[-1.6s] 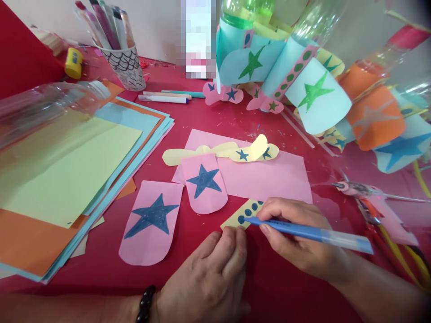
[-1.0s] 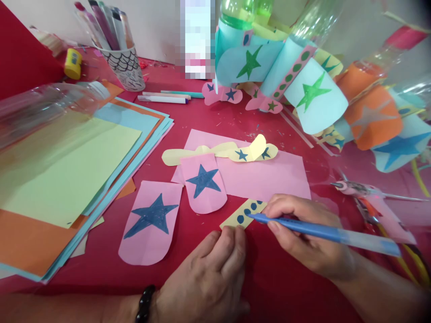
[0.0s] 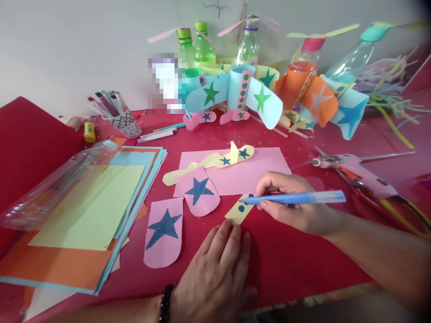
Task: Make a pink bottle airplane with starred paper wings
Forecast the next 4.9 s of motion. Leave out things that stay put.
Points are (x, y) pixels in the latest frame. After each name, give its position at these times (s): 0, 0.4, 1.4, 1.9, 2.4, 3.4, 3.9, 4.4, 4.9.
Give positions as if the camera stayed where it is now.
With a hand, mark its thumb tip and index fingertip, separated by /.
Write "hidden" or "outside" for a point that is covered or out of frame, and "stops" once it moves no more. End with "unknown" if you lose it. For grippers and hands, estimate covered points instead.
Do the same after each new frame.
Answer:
blue marker pen: (294, 198) (293, 201) (284, 228) (278, 225) (280, 227) (281, 229) (281, 227) stops
left hand: (256, 285)/(250, 237) (256, 287)/(251, 239) (248, 274)/(255, 248) (244, 268)/(255, 246) stops
right hand: (262, 202)/(261, 202) (264, 203)/(260, 203) (255, 225)/(253, 229) (252, 223)/(250, 227) stops

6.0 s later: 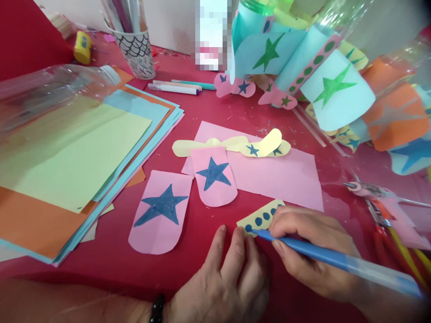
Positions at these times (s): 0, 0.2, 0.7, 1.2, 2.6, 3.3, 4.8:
blue marker pen: (333, 258) (329, 255) (323, 257) (330, 257) (328, 253) (322, 258) (357, 251)
right hand: (277, 237)/(278, 244) (275, 232)/(276, 239) (274, 238)/(273, 244) (277, 233)/(278, 240) (277, 233)/(277, 240) (273, 237)/(270, 243) (296, 229)/(293, 228)

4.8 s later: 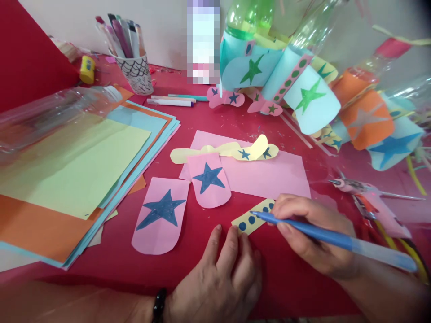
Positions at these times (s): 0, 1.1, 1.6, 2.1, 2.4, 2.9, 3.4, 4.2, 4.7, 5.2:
blue marker pen: (330, 237) (322, 191) (328, 189) (321, 186) (333, 189) (309, 203) (309, 211) (325, 208) (338, 220) (318, 218)
yellow paper strip with blue dots: (254, 218) (254, 218) (254, 218) (253, 218) (257, 217) (257, 218) (260, 221) (260, 226) (254, 221) (254, 221)
left hand: (250, 282)/(259, 254) (274, 297)/(262, 306) (295, 313)/(271, 309) (254, 233)/(258, 209) (253, 249)/(255, 208) (244, 228)/(253, 206) (246, 249)/(250, 239) (253, 277)/(253, 227) (250, 270)/(250, 221) (257, 289)/(262, 242)
right hand: (282, 223)/(278, 222) (297, 175)/(289, 176) (299, 173)/(292, 176) (300, 171)/(286, 172) (301, 180)/(294, 179) (281, 205)/(281, 200) (281, 213)/(280, 211) (296, 206)/(276, 195) (295, 225)/(286, 223) (286, 231)/(287, 231)

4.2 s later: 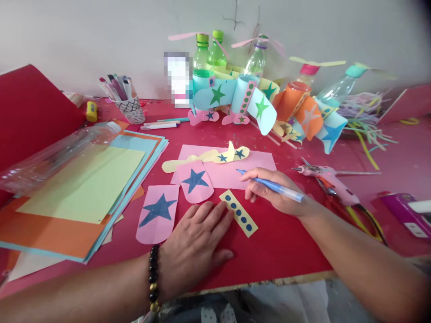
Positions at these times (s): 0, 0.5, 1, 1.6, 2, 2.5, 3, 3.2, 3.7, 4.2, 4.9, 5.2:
blue marker pen: (272, 186) (279, 192) (269, 194) stops
left hand: (234, 251)/(232, 214) (231, 246)/(229, 209) (237, 260)/(240, 224) stops
right hand: (251, 187)/(242, 184) (253, 201)/(250, 203) (251, 208)/(251, 208) (250, 209)/(250, 210) (248, 209)/(249, 212) (249, 209)/(250, 212) (249, 211)/(249, 213) (250, 211)/(251, 213) (247, 209)/(248, 210) (250, 209)/(251, 210) (251, 208)/(252, 209) (252, 210)/(253, 212)

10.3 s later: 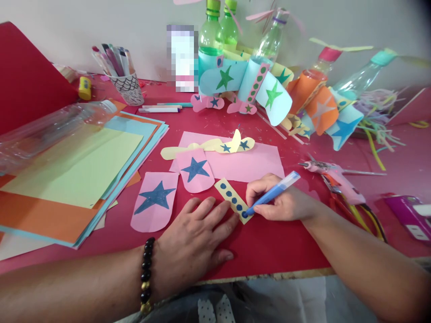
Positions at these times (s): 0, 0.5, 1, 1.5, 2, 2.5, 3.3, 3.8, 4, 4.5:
blue marker pen: (272, 194) (273, 193) (278, 184) (285, 171) (275, 177) (277, 169) (276, 183) (280, 203) (285, 204) (285, 204)
left hand: (235, 251)/(238, 218) (236, 251)/(239, 218) (235, 251)/(240, 218) (235, 252)/(240, 218) (237, 253)/(240, 218) (234, 247)/(236, 220) (226, 226)/(229, 206) (223, 283)/(229, 255) (210, 287)/(220, 263) (211, 289)/(219, 264)
right hand: (256, 211)/(254, 212) (259, 210)/(257, 213) (260, 200)/(259, 202) (259, 178)/(257, 177) (254, 181)/(253, 181) (257, 167)/(252, 167) (266, 181)/(267, 170) (276, 199)/(279, 186) (267, 236)/(263, 218) (238, 280)/(245, 247)

